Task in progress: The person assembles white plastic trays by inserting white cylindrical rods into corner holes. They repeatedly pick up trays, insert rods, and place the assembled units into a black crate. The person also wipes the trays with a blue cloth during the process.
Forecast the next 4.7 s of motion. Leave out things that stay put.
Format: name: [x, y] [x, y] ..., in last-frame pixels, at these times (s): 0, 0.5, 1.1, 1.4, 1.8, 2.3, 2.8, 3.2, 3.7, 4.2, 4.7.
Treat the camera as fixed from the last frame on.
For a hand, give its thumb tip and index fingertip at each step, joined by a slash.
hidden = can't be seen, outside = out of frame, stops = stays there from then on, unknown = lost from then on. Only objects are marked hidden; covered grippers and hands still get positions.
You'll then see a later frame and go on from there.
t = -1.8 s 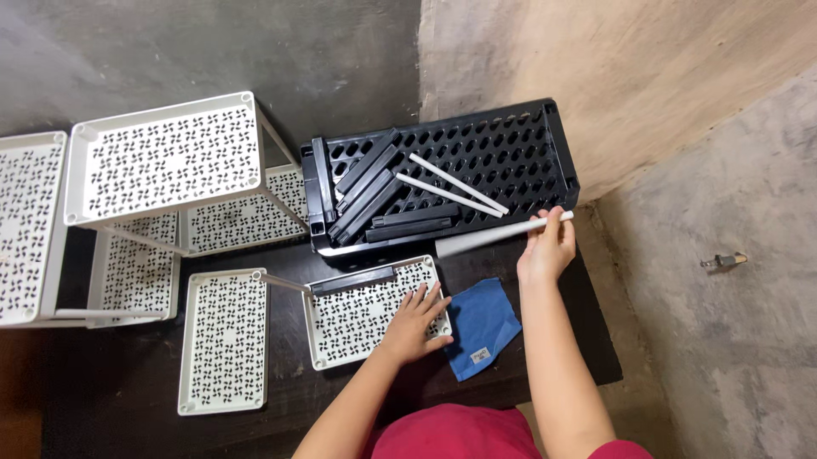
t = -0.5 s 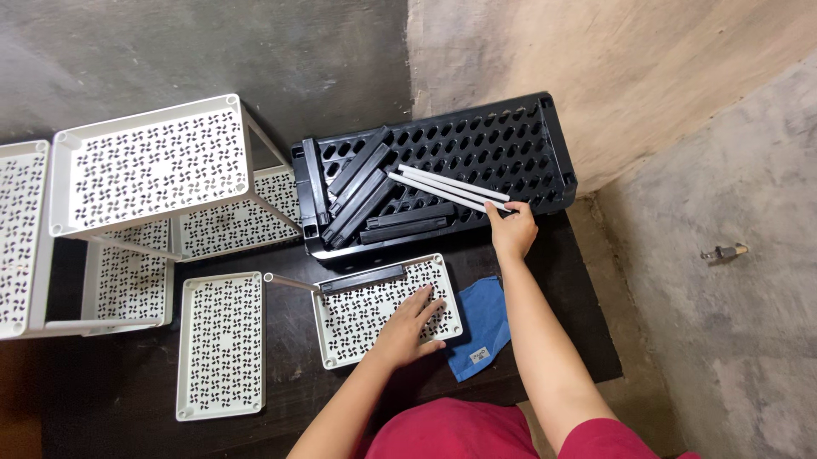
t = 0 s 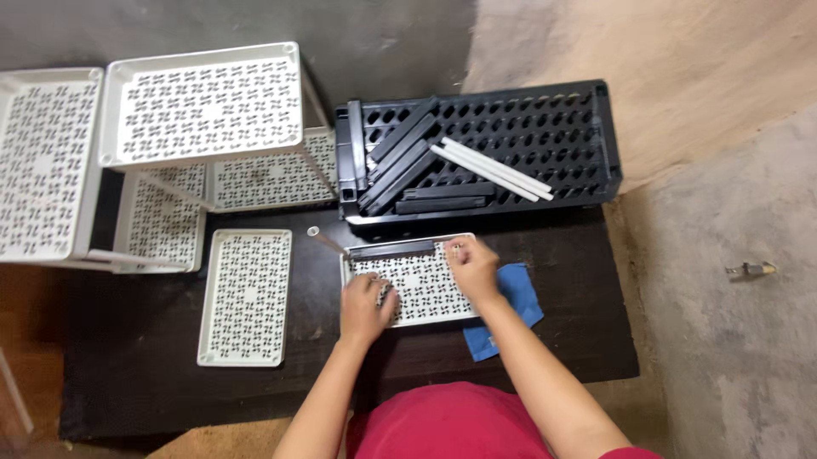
black plastic bar: [391, 249] [379, 257] [411, 260] [389, 175] [378, 141] [365, 139] stops
left hand: [395, 294]/[387, 281] [383, 306]/[372, 277] [407, 307]/[394, 270] [404, 241]/[387, 201] [384, 191]/[373, 163] [395, 235]/[375, 204] [385, 299]/[379, 272] [394, 301]/[387, 265] [395, 306]/[382, 264] [404, 301]/[387, 260] [401, 310]/[384, 274]
right hand: [446, 244]/[453, 241] [389, 270]/[388, 253] [418, 275]/[423, 259] [394, 201]/[402, 187] [378, 164]/[386, 154] [375, 179]/[382, 163] [333, 273]/[339, 237] [311, 245]/[327, 253] [305, 247]/[327, 251] [303, 248]/[313, 243] [305, 233]/[322, 269]

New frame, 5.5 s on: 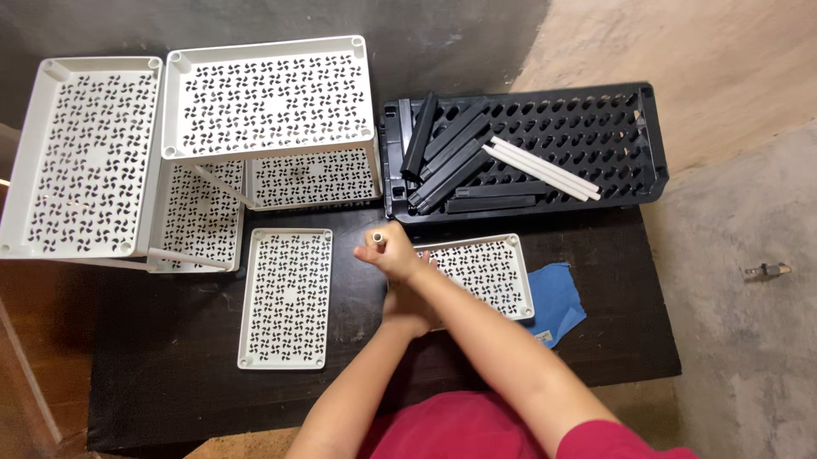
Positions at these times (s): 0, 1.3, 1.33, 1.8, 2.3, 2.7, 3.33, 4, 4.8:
white plastic rod: [380, 242] [454, 240] [462, 244] [569, 213] [581, 164] [568, 156] [561, 160] stops
white perforated tray with casters: [460, 280] [459, 290] [458, 290] [456, 282] [456, 282] [456, 282] [453, 280] [462, 272] [524, 282]
blue cloth: [553, 303] [553, 303] [553, 303] [553, 303] [553, 303] [553, 303] [553, 305] [556, 271] [498, 282]
left hand: [449, 309]/[435, 268] [451, 310]/[434, 264] [450, 310]/[433, 264] [483, 247]/[473, 227] [539, 170]/[526, 158] [530, 152]/[515, 142] [401, 282]/[365, 266] [400, 274]/[393, 262] [345, 299]/[323, 285]
right hand: [357, 249]/[389, 251] [473, 227]/[503, 196] [484, 230]/[515, 201] [599, 218]/[636, 214] [613, 184]/[629, 185] [605, 182]/[599, 180] [529, 306]/[535, 282] [574, 275]/[581, 267] [509, 293]/[511, 281]

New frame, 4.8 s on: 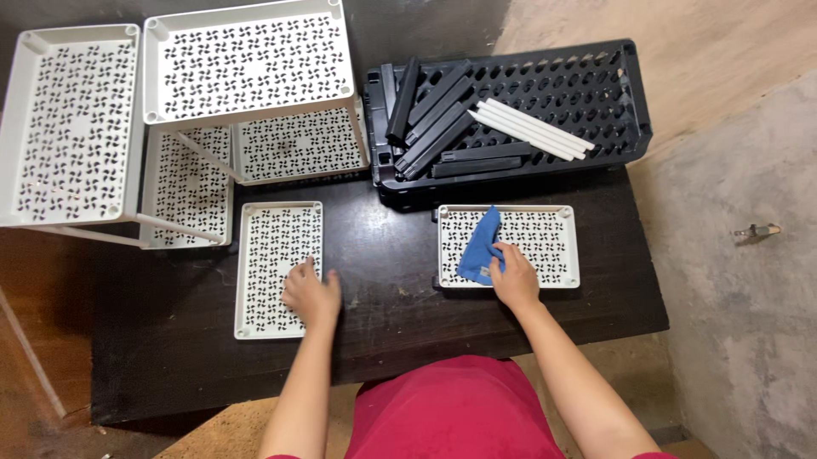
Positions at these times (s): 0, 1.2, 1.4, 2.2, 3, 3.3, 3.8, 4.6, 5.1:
white perforated tray: [280, 269] [515, 239] [517, 238] [519, 245] stops
blue cloth: [481, 247] [603, 262] [601, 264] [530, 257] [304, 286] stops
white perforated tray: [77, 125] [77, 125] [77, 125] [77, 125] [77, 125] [101, 125] [134, 196] [276, 212] [257, 215]
white tray with upright rods: [189, 186] [189, 186] [189, 186] [189, 186] [189, 186] [177, 219] [224, 235] [293, 260] [274, 272]
left hand: [334, 272]/[312, 260] [506, 290]/[502, 289] [508, 285]/[505, 284] [447, 285]/[440, 268] [189, 269]/[164, 264] [44, 239]/[54, 220] [113, 302]/[131, 286] [176, 280]/[200, 263] [187, 288]/[202, 269]
right hand: [494, 259]/[496, 247] [581, 251]/[596, 251] [583, 254]/[594, 251] [522, 245]/[534, 241] [329, 247]/[342, 214] [184, 226]/[190, 196] [280, 204]/[259, 207] [292, 231]/[296, 204] [181, 294]/[161, 279]

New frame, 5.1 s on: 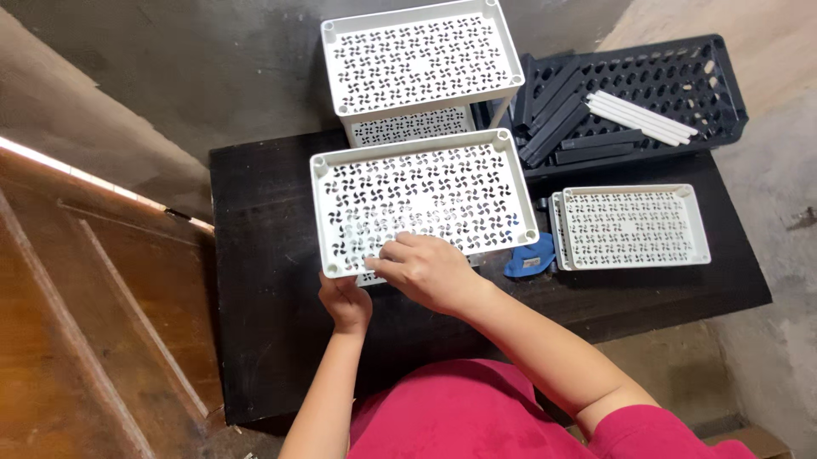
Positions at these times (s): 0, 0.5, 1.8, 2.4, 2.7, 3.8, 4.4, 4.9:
white perforated tray: [424, 204] [439, 214] [444, 227] [446, 230] [449, 227] [445, 228] [444, 226] [418, 212]
left hand: [346, 277]/[345, 261] [346, 248]/[323, 232] [328, 210]/[355, 209] [324, 225]/[354, 223] [328, 223]/[359, 226] [328, 220]/[356, 215] [323, 233]/[333, 209] [318, 194]/[322, 181]
right hand: [385, 275]/[370, 261] [405, 300]/[407, 284] [340, 290]/[335, 235] [351, 292]/[339, 241] [357, 290]/[338, 236] [354, 301]/[335, 245] [345, 287]/[330, 235] [483, 176]/[479, 147]

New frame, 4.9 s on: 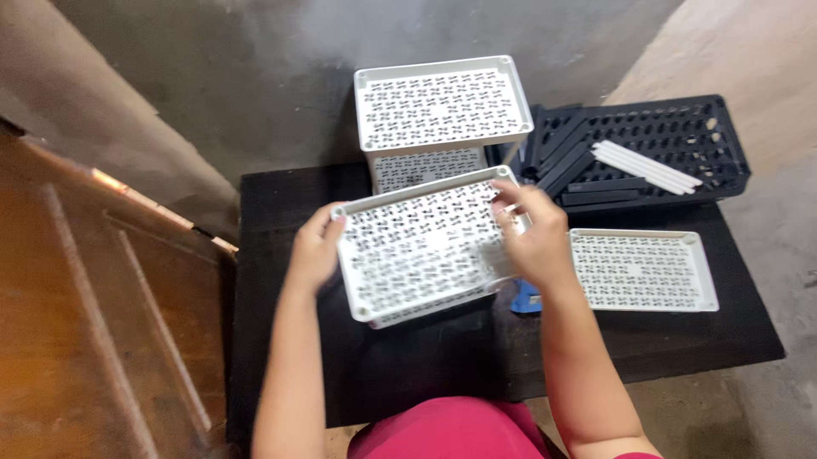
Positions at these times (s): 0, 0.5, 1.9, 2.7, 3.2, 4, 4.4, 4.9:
white perforated tray: [434, 242] [439, 233] [450, 238] [457, 253] [455, 255] [479, 251] [476, 247] [462, 242]
white tray with upright rods: [431, 296] [422, 290] hidden hidden hidden hidden [438, 320] [429, 319]
left hand: [343, 217]/[348, 206] [387, 218]/[371, 185] [550, 291]/[545, 275] [574, 237]/[550, 196] [569, 238]/[547, 202] [409, 236]/[377, 211] [376, 268]/[369, 256] [347, 259]/[360, 243]
right hand: [497, 214]/[495, 187] [530, 210]/[514, 200] [541, 257]/[523, 243] [528, 223]/[507, 211] [522, 228]/[510, 215] [557, 270]/[563, 236] [569, 255]/[569, 221] [551, 252]/[554, 217]

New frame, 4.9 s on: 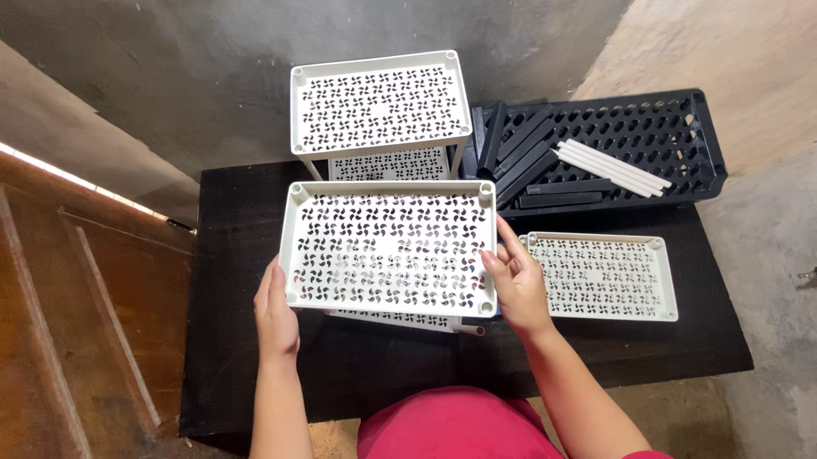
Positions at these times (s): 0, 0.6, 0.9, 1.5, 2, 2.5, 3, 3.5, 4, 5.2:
white perforated tray: [389, 247] [400, 218] [410, 227] [452, 231] [601, 258] [598, 259] [605, 267] stops
white tray with upright rods: [393, 316] [395, 307] [393, 295] [357, 258] [357, 258] [357, 258] [357, 258] [369, 263] [372, 267] [382, 280]
white plastic rod: [467, 329] [467, 329] [467, 329] [467, 329] [467, 329] [467, 329] [467, 329] [497, 250] [464, 285] [476, 221]
white plastic rod: hidden hidden hidden hidden [440, 182] [440, 182] [440, 182] [440, 182] [440, 182] [452, 231]
left hand: [273, 267]/[293, 248] [279, 273]/[291, 269] [297, 274]/[302, 278] [350, 283]/[333, 261] [523, 302]/[529, 290] [537, 317]/[538, 297] [480, 298]/[474, 293] [418, 295]/[407, 287] [437, 293]/[434, 257] [456, 300]/[435, 269]
right hand: [484, 255]/[492, 216] [510, 238]/[508, 207] [515, 237]/[512, 205] [563, 239]/[562, 207] [677, 279]/[675, 257] [663, 267]/[669, 258] [645, 263]/[650, 257] [455, 268]/[450, 260] [421, 291]/[431, 296] [444, 223]/[458, 214]

